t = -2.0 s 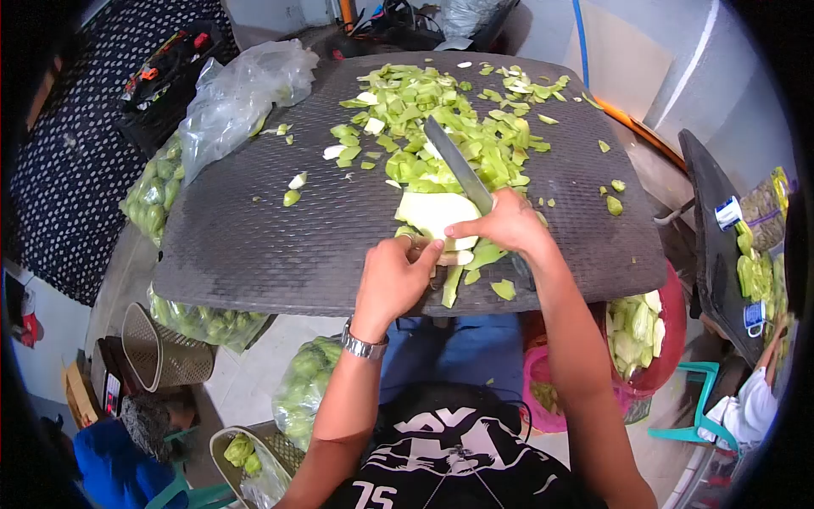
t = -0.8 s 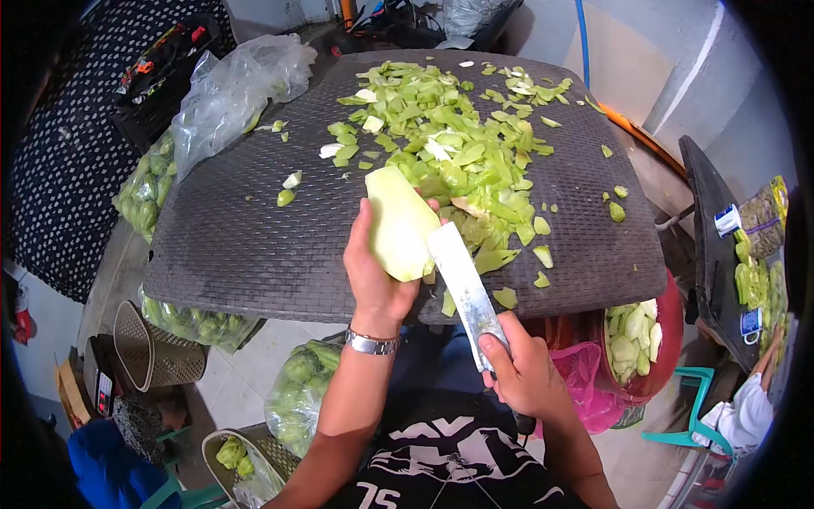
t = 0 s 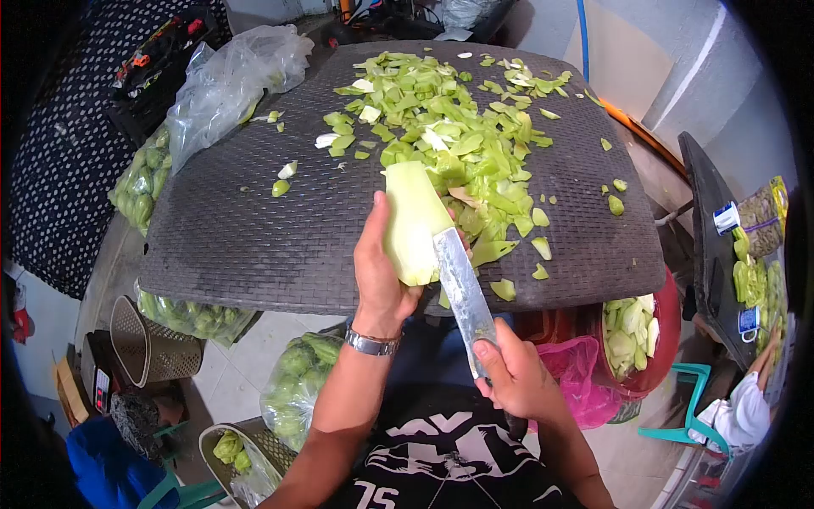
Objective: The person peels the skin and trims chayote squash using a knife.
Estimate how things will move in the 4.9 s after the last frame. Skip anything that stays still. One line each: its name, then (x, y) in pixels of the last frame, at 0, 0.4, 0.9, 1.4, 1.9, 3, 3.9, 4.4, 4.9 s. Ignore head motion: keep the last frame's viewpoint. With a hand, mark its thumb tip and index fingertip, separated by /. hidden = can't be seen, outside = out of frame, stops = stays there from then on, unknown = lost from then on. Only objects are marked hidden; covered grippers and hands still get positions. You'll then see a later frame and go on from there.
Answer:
large kitchen knife: (473, 318) (469, 319) (434, 266) (411, 271) (417, 271) (429, 297) (452, 298) (449, 295) (473, 244)
peeled chayote half: (415, 223) (419, 223) (382, 210) (377, 213) (377, 222) (359, 225) (387, 233) (393, 204) (391, 212)
left hand: (378, 196)/(438, 196) (379, 191)/(440, 198) (331, 192)/(392, 175) (321, 204)/(379, 186) (326, 216)/(378, 194) (303, 218)/(345, 193) (355, 197)/(407, 188) (356, 171)/(403, 171) (361, 180)/(397, 182)
right hand: (477, 346)/(479, 347) (475, 342)/(472, 347) (467, 332)/(462, 282) (444, 333)/(437, 285) (453, 334)/(447, 289) (463, 351)/(458, 307) (482, 332)/(469, 289) (467, 323)/(458, 280) (489, 268)/(468, 241)

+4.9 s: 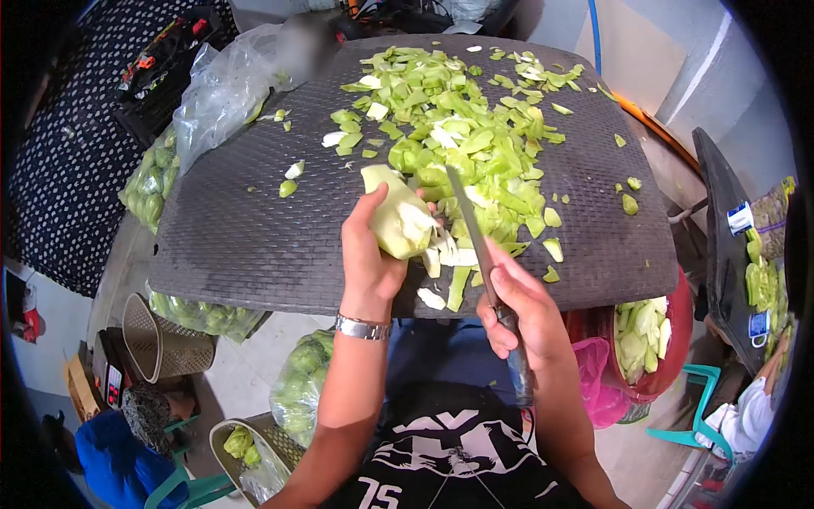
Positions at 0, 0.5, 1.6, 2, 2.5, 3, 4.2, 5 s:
large kitchen knife: (481, 248) (481, 164) (419, 300) (420, 269) (481, 184) (470, 200) stops
peeled chayote half: (398, 214) (421, 242) (448, 260) (437, 300) (399, 238) (671, 311) hidden hidden
left hand: (366, 182)/(404, 182) (394, 211)/(430, 208) (475, 311)/(447, 242) (464, 297)/(451, 261) (384, 215)/(397, 203) (684, 303)/(673, 306) (348, 413)/(342, 416) (347, 401)/(341, 406)
right hand: (497, 274)/(476, 244) (463, 211)/(493, 200) (440, 346)/(465, 232) (459, 316)/(466, 240) (507, 211)/(508, 213) (496, 218)/(509, 217) (504, 232)/(513, 218) (502, 233)/(513, 220)

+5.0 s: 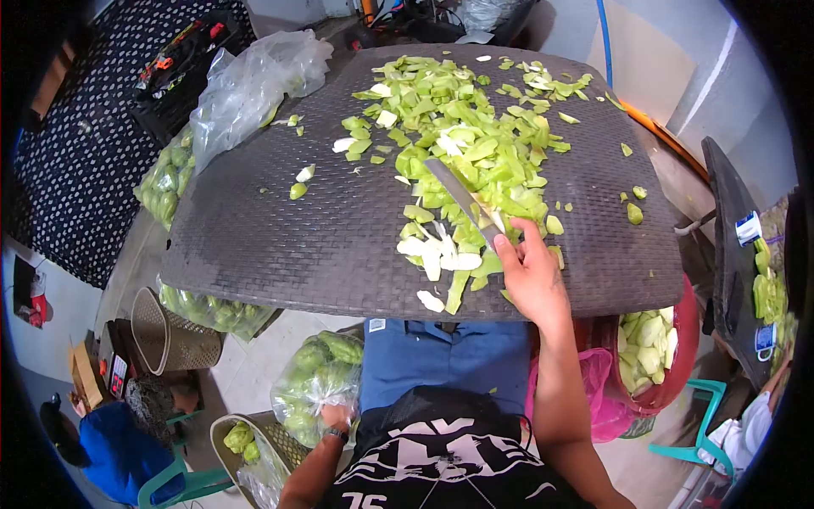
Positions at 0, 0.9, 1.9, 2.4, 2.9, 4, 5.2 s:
large kitchen knife: (471, 207) (470, 207) (469, 189) (435, 236) (426, 144) (451, 95) (487, 97)
whole green chayote: hidden hidden (303, 365) (451, 200) (444, 129) (446, 171) (441, 162)
left hand: (350, 402)/(343, 407) (344, 410)/(343, 410) (283, 406)/(318, 338) (436, 218)/(440, 175) (427, 186)/(432, 125) (445, 196)/(438, 133) (419, 151)/(461, 155)
right hand: (501, 239)/(514, 226) (498, 239)/(512, 229) (475, 248)/(502, 249) (451, 280)/(490, 161) (447, 173)/(460, 98) (484, 122)/(470, 142) (465, 180)/(467, 121)

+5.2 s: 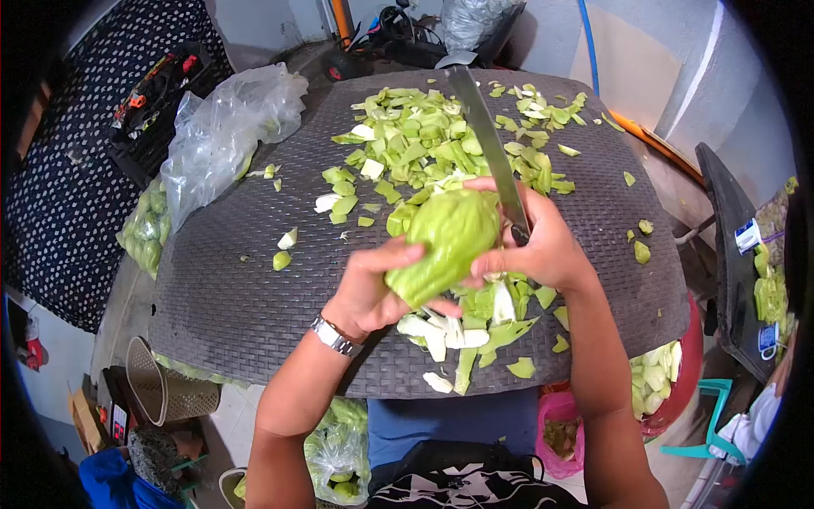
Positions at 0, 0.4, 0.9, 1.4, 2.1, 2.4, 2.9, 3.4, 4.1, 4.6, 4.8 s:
large kitchen knife: (496, 159) (445, 241) (426, 262) (485, 165) (437, 263) (470, 222) (493, 152) (486, 156) (428, 255) (468, 204) (504, 168)
whole green chayote: (444, 244) (426, 200) (429, 216) (429, 228) (430, 224) (419, 240) (395, 207) (376, 192) (429, 214) (423, 227) (434, 228)
left hand: (418, 238)/(465, 227) (440, 271)/(425, 202) (454, 267)/(419, 193) (452, 287)/(432, 202) (437, 289)/(424, 192) (428, 287)/(418, 192) (374, 210)/(400, 189) (351, 200)/(377, 163) (454, 267)/(413, 192) (453, 272)/(420, 201) (464, 277)/(432, 202)
right hand: (474, 270)/(471, 187) (458, 288)/(478, 176) (443, 291)/(461, 183) (507, 199)/(526, 195) (459, 285)/(493, 234) (486, 241)/(519, 234) (520, 185)/(544, 217) (514, 184)/(534, 219) (440, 285)/(484, 235) (481, 227)/(517, 218) (523, 188)/(553, 210)

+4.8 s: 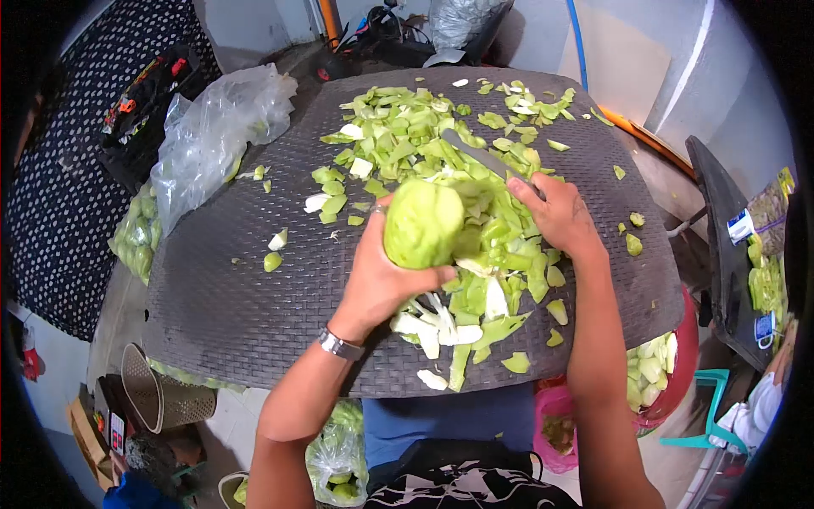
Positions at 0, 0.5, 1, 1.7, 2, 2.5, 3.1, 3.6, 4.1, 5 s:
large kitchen knife: (493, 163) (462, 158) (434, 192) (449, 172) (391, 290) (407, 248) (411, 245) (410, 244) (471, 171) (497, 156)
whole green chayote: (424, 224) (378, 198) (377, 215) (389, 227) (390, 226) (398, 215) (400, 231) (401, 213) (419, 235) (394, 223)
left hand: (455, 273)/(421, 198) (307, 193)/(397, 175) (336, 192)/(387, 174) (353, 198)/(397, 190) (353, 192)/(403, 191) (359, 199)/(401, 194) (370, 208)/(416, 205) (362, 200)/(406, 199) (384, 209)/(434, 211) (353, 198)/(407, 195)
right hand: (512, 183)/(543, 204) (489, 187)/(515, 219) (464, 211)/(491, 231) (466, 219)/(496, 226) (410, 314)/(452, 263) (430, 275)/(471, 241) (433, 262)/(474, 238) (428, 270)/(466, 238) (484, 201)/(520, 203) (512, 189)/(542, 191)

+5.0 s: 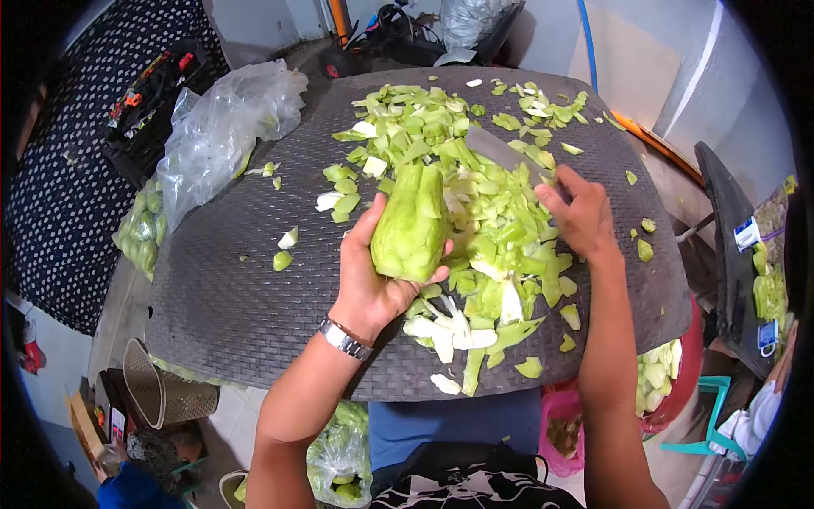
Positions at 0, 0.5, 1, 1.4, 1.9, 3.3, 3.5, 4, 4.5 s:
large kitchen knife: (515, 159) (445, 214) (520, 177) (411, 250) (405, 269) (414, 266) (435, 253) (454, 216) (438, 226)
whole green chayote: (411, 224) (433, 255) (418, 232) (404, 215) (410, 220) (422, 225) (425, 241) (435, 262) (419, 234)
left hand: (370, 197)/(425, 195) (400, 214)/(454, 220) (376, 199)/(425, 196) (360, 198)/(404, 195) (377, 207)/(425, 200) (373, 219)/(428, 209) (377, 226)/(432, 220) (397, 223)/(459, 219) (380, 206)/(424, 202)
right hand: (531, 193)/(558, 196) (468, 244)/(504, 225) (534, 187)/(556, 229) (433, 278)/(480, 257) (421, 300)/(466, 253) (439, 291)/(482, 253) (458, 272)/(499, 235) (475, 241)/(514, 221) (464, 250)/(508, 249)

